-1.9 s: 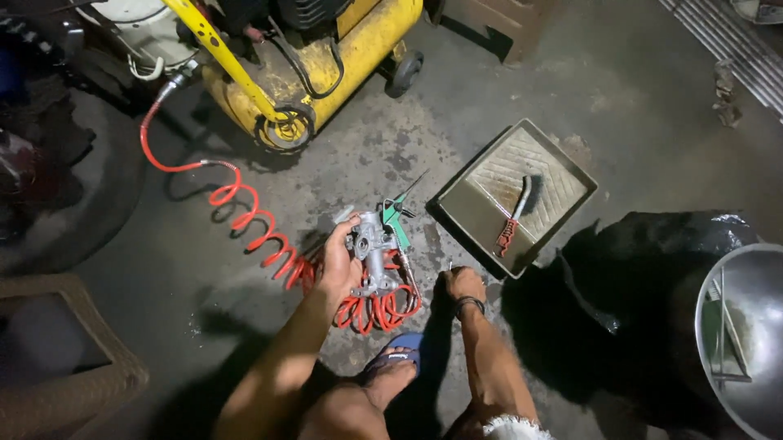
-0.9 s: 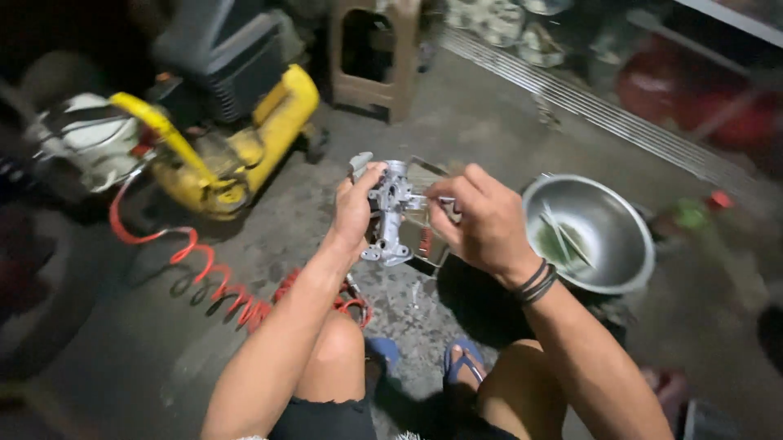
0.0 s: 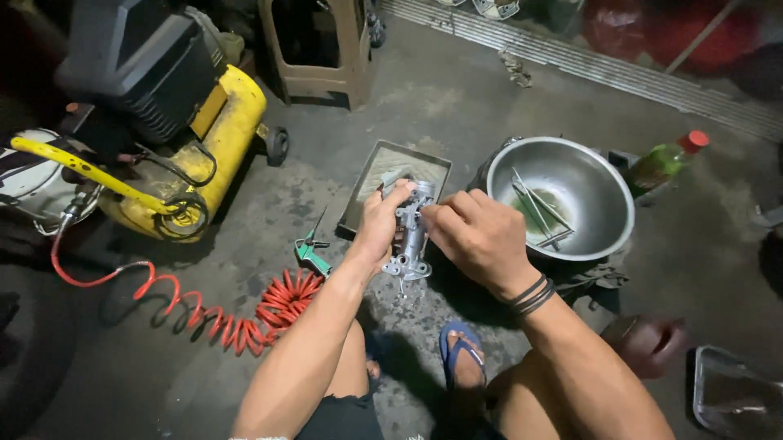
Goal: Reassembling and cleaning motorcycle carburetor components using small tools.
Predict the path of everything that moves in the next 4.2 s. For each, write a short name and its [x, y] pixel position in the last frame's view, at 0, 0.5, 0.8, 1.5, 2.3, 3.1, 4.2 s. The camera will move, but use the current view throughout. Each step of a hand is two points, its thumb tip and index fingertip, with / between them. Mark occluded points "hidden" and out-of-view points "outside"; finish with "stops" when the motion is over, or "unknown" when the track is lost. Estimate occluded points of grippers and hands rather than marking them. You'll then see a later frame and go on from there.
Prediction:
silver metal carburetor body: [411, 226] [416, 223] [430, 220] [433, 221] [442, 219] stops
white cotton swab: [420, 211] [434, 212] [448, 218] [454, 221] [462, 221] stops
left hand: [414, 181]/[411, 182] [423, 179]/[417, 179] [447, 181]/[439, 178] [444, 189]/[439, 181] [451, 184]/[446, 177] [455, 192]/[452, 179] [446, 179]/[445, 173]
right hand: [433, 213]/[437, 213] [443, 211]/[454, 218] [461, 215]/[468, 217] [465, 229]/[469, 229] [470, 229]/[471, 222] stops

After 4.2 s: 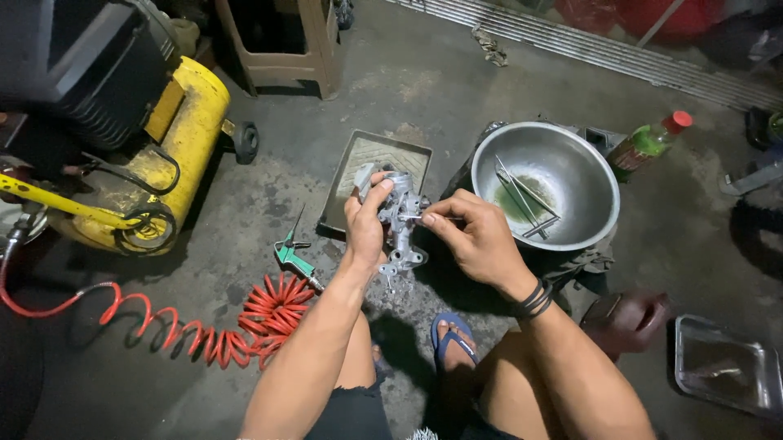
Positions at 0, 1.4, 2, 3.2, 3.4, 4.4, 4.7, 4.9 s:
left hand: [393, 179]/[392, 173] [403, 189]/[397, 179] [399, 189]/[396, 179] [398, 193]/[392, 179] [406, 194]/[400, 181] [397, 185]/[394, 179] [393, 183]/[392, 180] [391, 180]/[389, 185]

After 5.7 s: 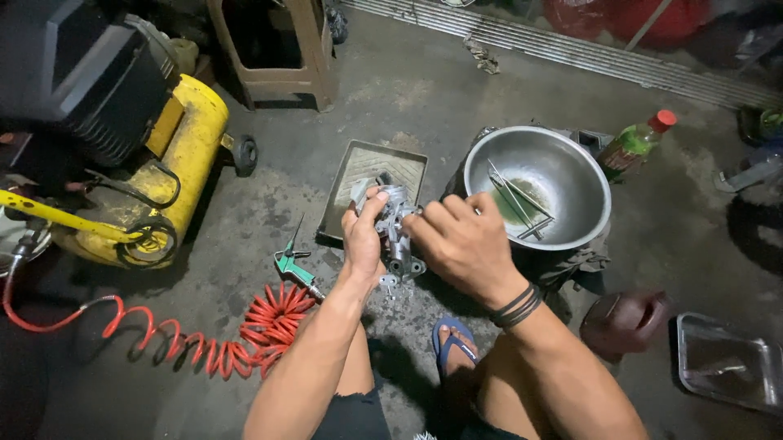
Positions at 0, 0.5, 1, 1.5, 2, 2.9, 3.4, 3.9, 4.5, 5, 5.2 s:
right hand: [412, 217]/[419, 217] [412, 220]/[421, 218] [413, 220]/[423, 220] [412, 223]/[413, 218] [413, 234]/[413, 227] [422, 228]/[416, 222] [416, 225]/[414, 226] [410, 221]/[407, 215] [415, 224]/[417, 222] stops

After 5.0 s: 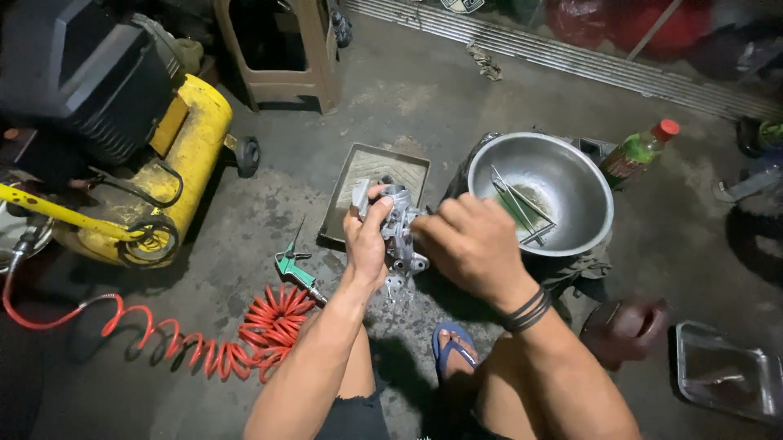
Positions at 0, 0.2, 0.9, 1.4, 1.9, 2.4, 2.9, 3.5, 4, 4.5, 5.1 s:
silver metal carburetor body: [398, 230] [397, 229] [398, 226] [396, 227] [396, 225] [397, 224] [399, 228] [398, 228] [397, 236] [399, 243] [404, 247]
white cotton swab: [410, 225] [412, 226] [408, 226] [404, 228] [412, 229] [419, 230] [427, 230] [448, 209] [478, 197] [430, 264] [423, 266]
left hand: [393, 196]/[390, 186] [393, 196]/[390, 186] [388, 196]/[391, 185] [380, 193]/[385, 185] [384, 197]/[387, 184] [398, 206]/[388, 188] [387, 202]/[388, 188] [392, 204]/[390, 184] [421, 256]/[392, 216] [423, 272]/[401, 235] [426, 280]/[416, 248]
right hand: [419, 224]/[422, 222] [419, 228]/[422, 224] [417, 226]/[413, 224] [416, 226]/[410, 223] [410, 225]/[410, 221] [419, 235]/[419, 228] [444, 227]/[438, 226] [463, 201]/[452, 214] [498, 204]/[492, 194] [455, 271]/[445, 261] [438, 269]/[435, 265]

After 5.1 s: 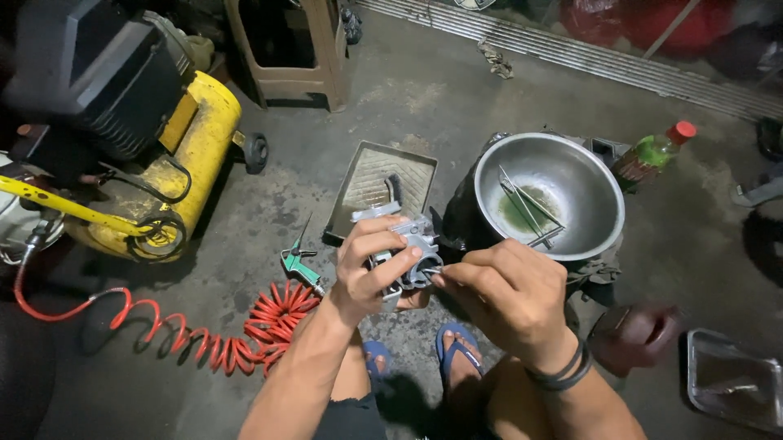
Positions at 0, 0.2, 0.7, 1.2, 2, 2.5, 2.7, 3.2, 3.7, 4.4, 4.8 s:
silver metal carburetor body: [412, 252] [415, 251] [414, 251] [413, 263] [418, 281] [411, 278] [411, 277] [410, 283] [410, 285] stops
white cotton swab: [432, 271] [428, 278] [431, 267] [437, 270] [449, 247] [441, 234] [438, 236] [440, 235] [440, 239] [447, 243] [441, 243]
left hand: [435, 285]/[425, 252] [439, 282]/[428, 251] [439, 289]/[419, 245] [437, 284]/[429, 241] [419, 212]/[442, 246] [400, 205]/[433, 245] [395, 202]/[430, 243] [398, 204]/[428, 240] [401, 204]/[429, 242] [406, 211]/[432, 247] [406, 213]/[431, 249]
right hand: [447, 275]/[444, 270] [438, 277]/[435, 271] [440, 270]/[437, 266] [435, 269]/[436, 267] [454, 238]/[453, 245] [445, 225]/[445, 233] [448, 228]/[445, 231] [453, 234]/[449, 229] [444, 225]/[457, 253] [456, 226]/[456, 242] [448, 229]/[453, 248]

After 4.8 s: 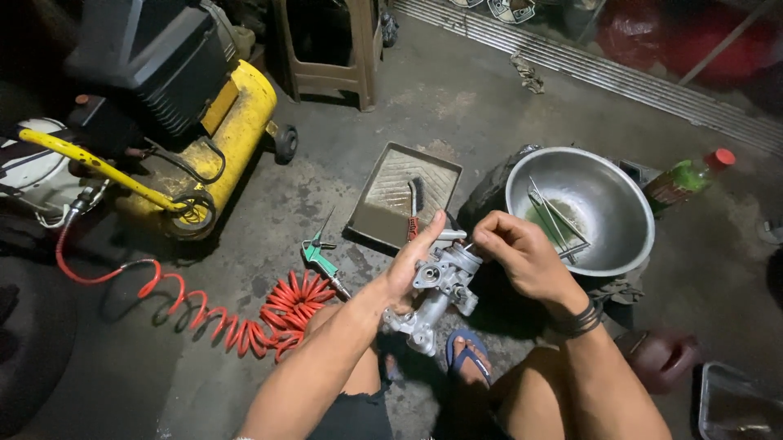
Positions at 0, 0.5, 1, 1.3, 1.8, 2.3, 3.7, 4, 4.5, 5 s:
silver metal carburetor body: [438, 288] [437, 287] [439, 289] [437, 287] [438, 287] [423, 263] [421, 264] [425, 266] stops
white cotton swab: [470, 246] [475, 240] [472, 247] [469, 245] [476, 244] [461, 228] [554, 203] [548, 210] [554, 209] [556, 211]
left hand: [438, 213]/[458, 250] [433, 211]/[460, 252] [437, 214]/[466, 242] [434, 211]/[462, 235] [435, 213]/[462, 242] [398, 191]/[430, 222] stops
right hand: [479, 232]/[482, 252] [484, 241]/[482, 223] [480, 235]/[474, 222] [481, 240]/[477, 217] [486, 235]/[481, 222] [489, 221]/[490, 213] [550, 208]/[548, 201] [567, 226]/[568, 235] stops

